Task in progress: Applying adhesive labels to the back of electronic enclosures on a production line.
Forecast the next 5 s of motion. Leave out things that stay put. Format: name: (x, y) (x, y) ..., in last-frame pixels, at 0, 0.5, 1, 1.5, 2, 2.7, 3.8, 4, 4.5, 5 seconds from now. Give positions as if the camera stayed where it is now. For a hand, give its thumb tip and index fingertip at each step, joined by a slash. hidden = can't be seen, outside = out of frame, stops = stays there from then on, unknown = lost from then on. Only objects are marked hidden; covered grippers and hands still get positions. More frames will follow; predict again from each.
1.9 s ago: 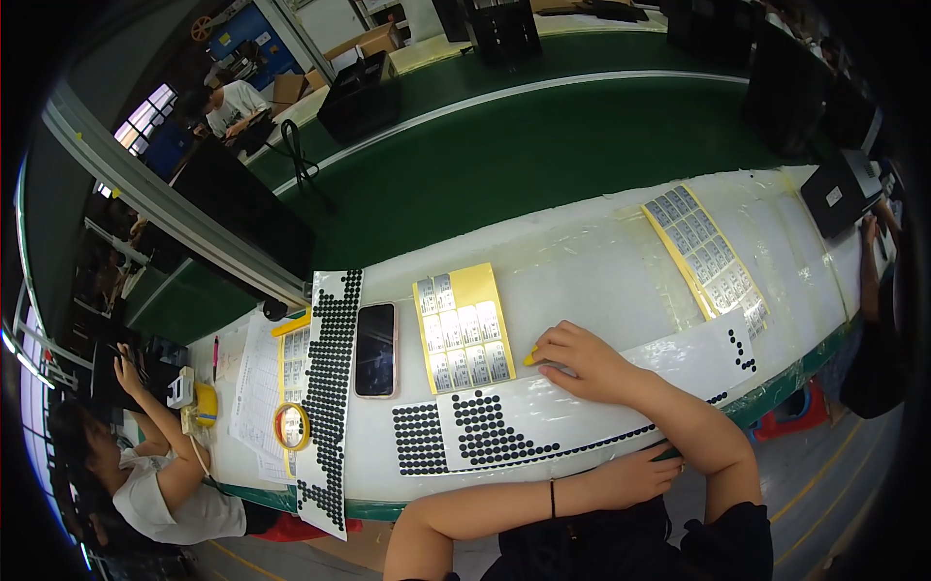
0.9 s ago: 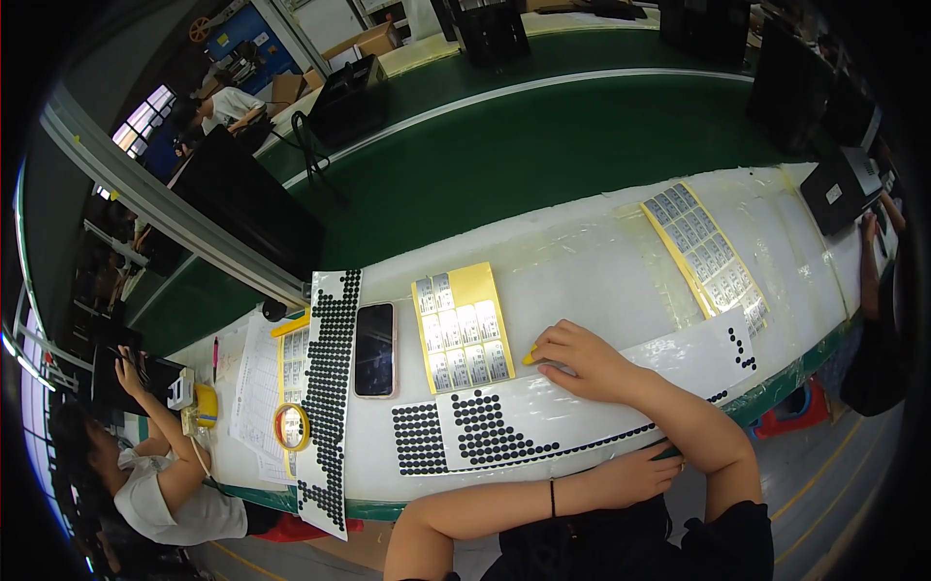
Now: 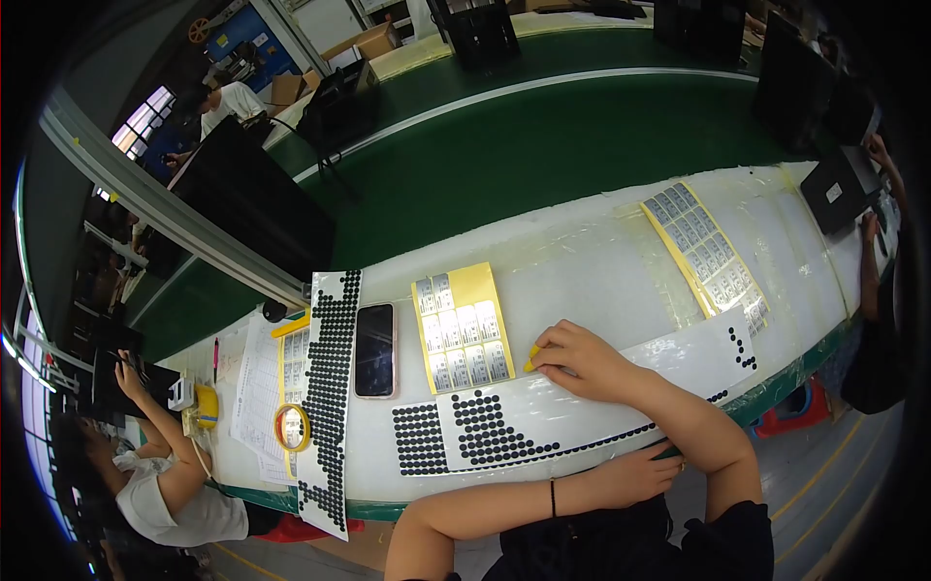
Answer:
yellow sheet of silver labels: (463, 328) (463, 328) (463, 328) (463, 328) (466, 326) (532, 421) (563, 453) (562, 452) (525, 430) (490, 396)
small silver adhesive label: (442, 292) (442, 292) (442, 292) (442, 292) (442, 292) (511, 380) (549, 415) (548, 416) (589, 445) (596, 398)
right hand: (545, 373)/(538, 369) (546, 373)/(539, 370) (545, 372)/(538, 367) (539, 346)/(531, 314) (502, 322)/(509, 281) (588, 421)/(584, 398) (567, 403)/(568, 396) (568, 405)/(570, 401) (591, 424)/(599, 419) (618, 396)/(628, 385)

